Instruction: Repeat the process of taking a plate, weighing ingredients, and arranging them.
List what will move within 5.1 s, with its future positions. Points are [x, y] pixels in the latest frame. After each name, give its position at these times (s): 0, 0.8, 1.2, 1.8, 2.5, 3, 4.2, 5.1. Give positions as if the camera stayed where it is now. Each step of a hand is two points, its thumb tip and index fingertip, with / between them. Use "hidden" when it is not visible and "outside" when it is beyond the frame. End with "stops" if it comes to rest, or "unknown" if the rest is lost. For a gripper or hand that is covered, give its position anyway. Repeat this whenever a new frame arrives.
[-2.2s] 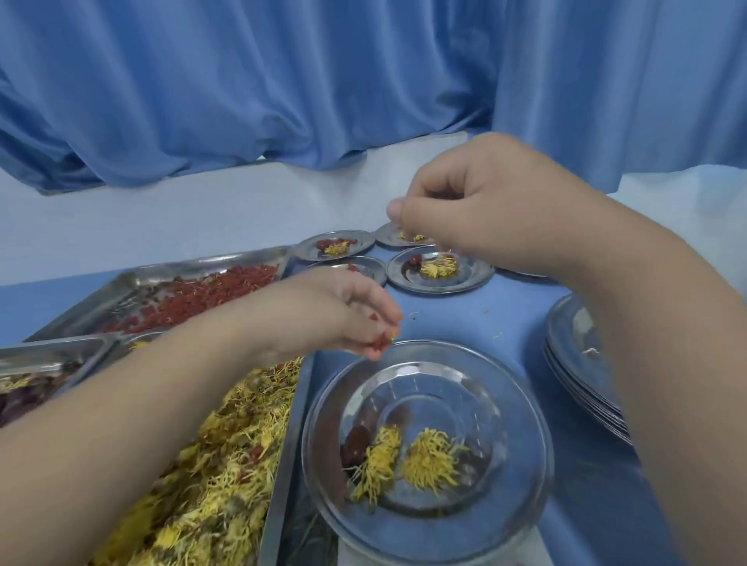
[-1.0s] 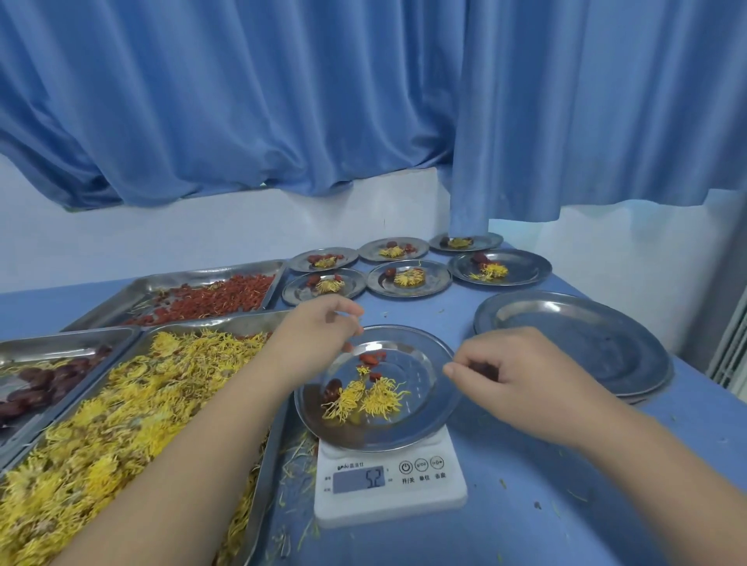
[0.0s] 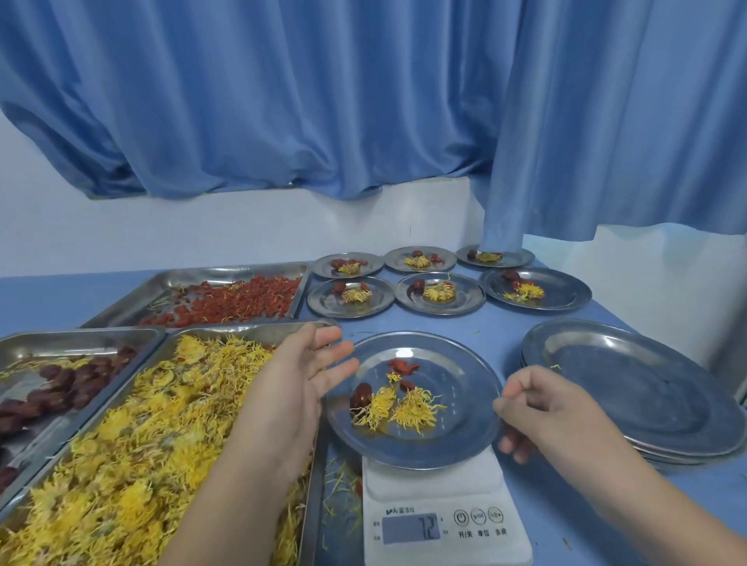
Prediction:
small steel plate: [413, 399] [346, 257] [342, 251] [342, 259] stops
round steel plate: [634, 383] [634, 383] [634, 383] [634, 383] [634, 383] [634, 383] [619, 372] [456, 370]
pinch of goji berries: [403, 369] [349, 250] [349, 247] [353, 252] [357, 258] stops
left hand: [311, 327]/[344, 333] [240, 231]/[263, 237] [236, 224]/[262, 230] [245, 218]/[262, 222] [262, 234]/[275, 235] [341, 265]/[347, 263] [324, 397]/[335, 394] [314, 393]/[319, 392]
right hand: [496, 403]/[504, 407] [387, 274]/[388, 261] [358, 262]/[365, 255] [361, 259]/[368, 256] [345, 262]/[346, 265] [410, 275]/[403, 279] [596, 434]/[581, 423] [508, 414]/[499, 412]

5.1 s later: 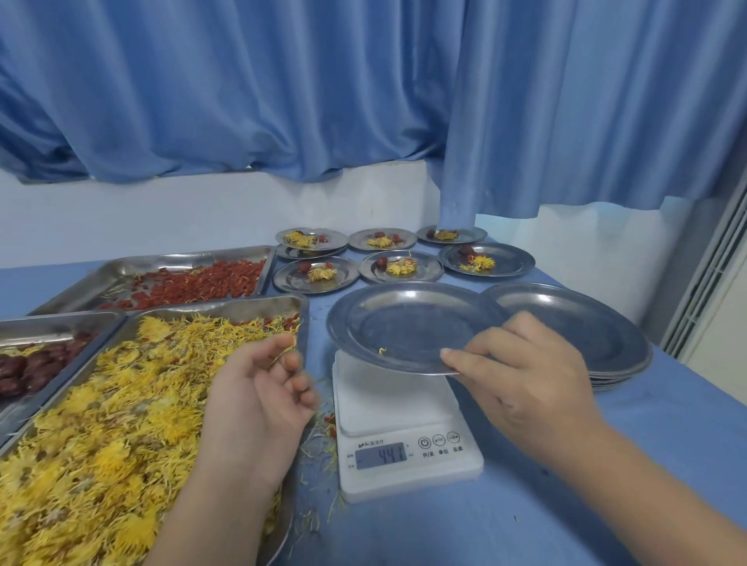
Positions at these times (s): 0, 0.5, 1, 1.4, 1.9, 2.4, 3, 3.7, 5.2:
round steel plate: [418, 327] [394, 357] stops
yellow chrysanthemum flower: hidden hidden hidden hidden hidden hidden hidden [190, 408] [394, 380]
left hand: [287, 342]/[292, 340] [270, 346]/[273, 343] [278, 346]/[281, 344] [284, 348]/[290, 346] [287, 347]/[294, 347] [289, 346]/[296, 346] [171, 299]/[196, 297] [180, 435]/[212, 397] [221, 340]/[236, 337]
right hand: [460, 344]/[452, 345] [434, 388]/[417, 386] [411, 433]/[426, 424] [470, 486]/[456, 439] [449, 466]/[457, 451] [448, 436]/[469, 450] [435, 417]/[490, 442] [419, 417]/[468, 450] [380, 445]/[439, 469]

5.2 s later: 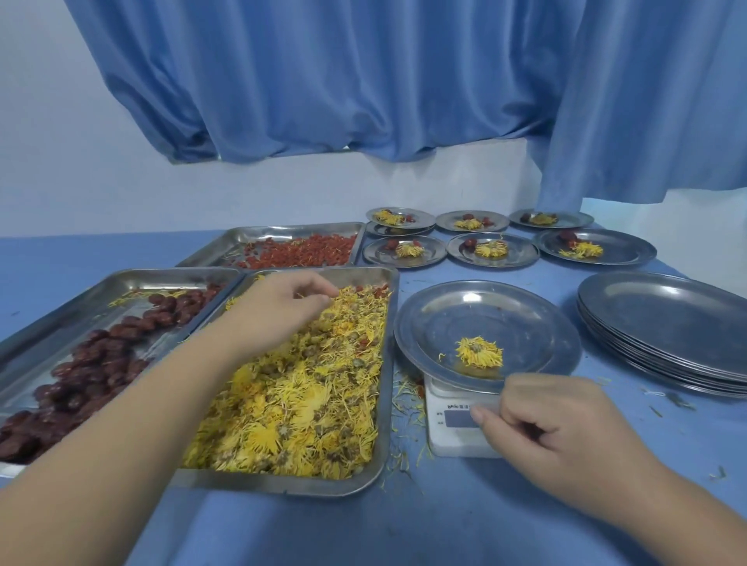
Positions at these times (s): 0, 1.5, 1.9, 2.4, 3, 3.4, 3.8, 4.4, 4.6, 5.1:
dried red date: hidden [219, 302] [400, 301] [468, 343] stops
left hand: [330, 294]/[342, 292] [218, 301]/[222, 278] [400, 293]/[411, 276] [386, 260]/[389, 252] [313, 234]/[311, 249] [333, 256]/[333, 260] [332, 264]/[341, 261] [338, 262]/[336, 271] [335, 261]/[339, 262] [340, 264]/[347, 255]
right hand: [478, 402]/[540, 433] [456, 396]/[514, 427] [480, 378]/[537, 411] [480, 358]/[540, 387] [424, 274]/[447, 290] [455, 250]/[470, 268] [449, 246]/[460, 267] [455, 244]/[461, 264] [454, 248]/[463, 268] [454, 250]/[463, 270]

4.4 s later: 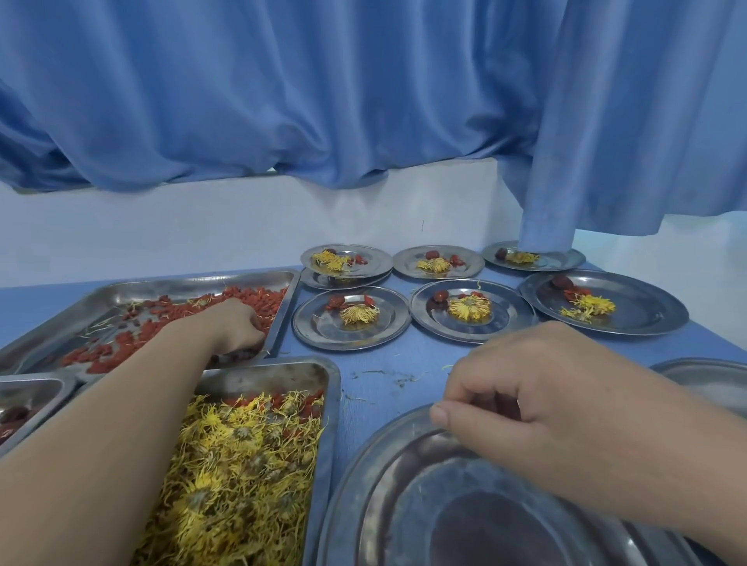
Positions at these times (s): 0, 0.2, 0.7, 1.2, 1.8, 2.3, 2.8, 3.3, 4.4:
pinch of goji berries: hidden hidden hidden hidden hidden [231, 328] [242, 323] [459, 468] [466, 544]
left hand: [255, 337]/[253, 351] [249, 338]/[256, 338] [257, 341]/[268, 326] [252, 341]/[267, 337] [248, 343]/[253, 344] [236, 319]/[234, 320] [254, 309]/[257, 309] [459, 446]/[471, 441] [186, 491]/[266, 469]
right hand: [439, 408]/[448, 415] [435, 410]/[451, 422] [435, 409]/[451, 424] [437, 411]/[449, 428] [443, 408]/[455, 421] [454, 394]/[479, 417] [486, 379]/[505, 402] [561, 346]/[569, 371] outside

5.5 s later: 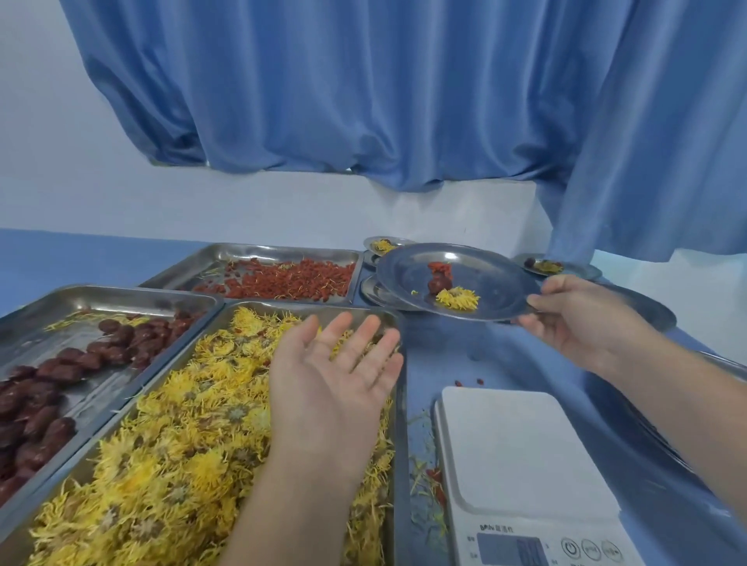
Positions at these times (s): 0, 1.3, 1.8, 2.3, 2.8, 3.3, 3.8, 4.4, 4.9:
round steel plate: [458, 281] [403, 280] stops
round steel plate: [726, 373] [726, 373] [726, 373] [726, 373] [726, 373] [726, 373] [726, 373] outside outside
yellow chrysanthemum flower: [458, 299] [392, 290] stops
dried red date: [439, 285] [388, 281] [387, 282] [393, 284] stops
pinch of goji berries: [440, 270] [402, 275] [399, 275] [407, 277] stops
left hand: [324, 312]/[359, 310] [276, 303]/[316, 282] [291, 303]/[330, 285] [411, 322]/[433, 314] [441, 347]/[455, 341] [426, 353]/[444, 351] [429, 358]/[444, 356] [430, 364]/[453, 372] [429, 366]/[448, 370]
right hand: [526, 302]/[543, 289] [427, 302]/[430, 295] [433, 307]/[436, 303] [482, 320]/[481, 326] [657, 418]/[654, 387] [690, 437]/[694, 444] [683, 423]/[700, 430] [697, 439]/[702, 451] [712, 399]/outside

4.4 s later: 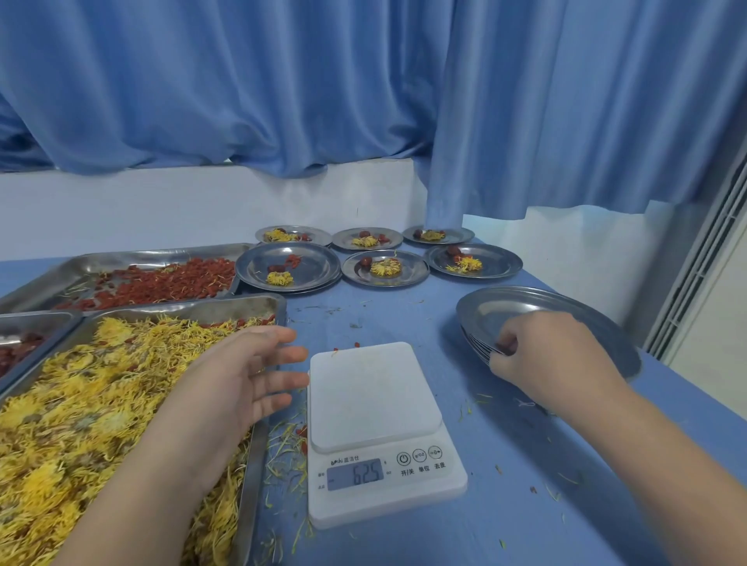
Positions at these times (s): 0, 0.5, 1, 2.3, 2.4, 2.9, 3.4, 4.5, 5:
round steel plate: [549, 330] [541, 308] [546, 326] [486, 282] [458, 289] [375, 365] [370, 379] stops
left hand: [274, 332]/[297, 336] [274, 334]/[293, 335] [277, 335]/[299, 339] [269, 332]/[291, 332] [257, 326]/[275, 323] [231, 320]/[240, 313] [234, 319]/[241, 313] stops
right hand: [502, 351]/[508, 360] [506, 317]/[528, 339] [486, 348]/[529, 369] [517, 318]/[498, 310] [491, 325]/[472, 316] [415, 402]/[391, 399] [368, 469]/[379, 457] [435, 505]/[432, 453] [446, 474]/[452, 470]

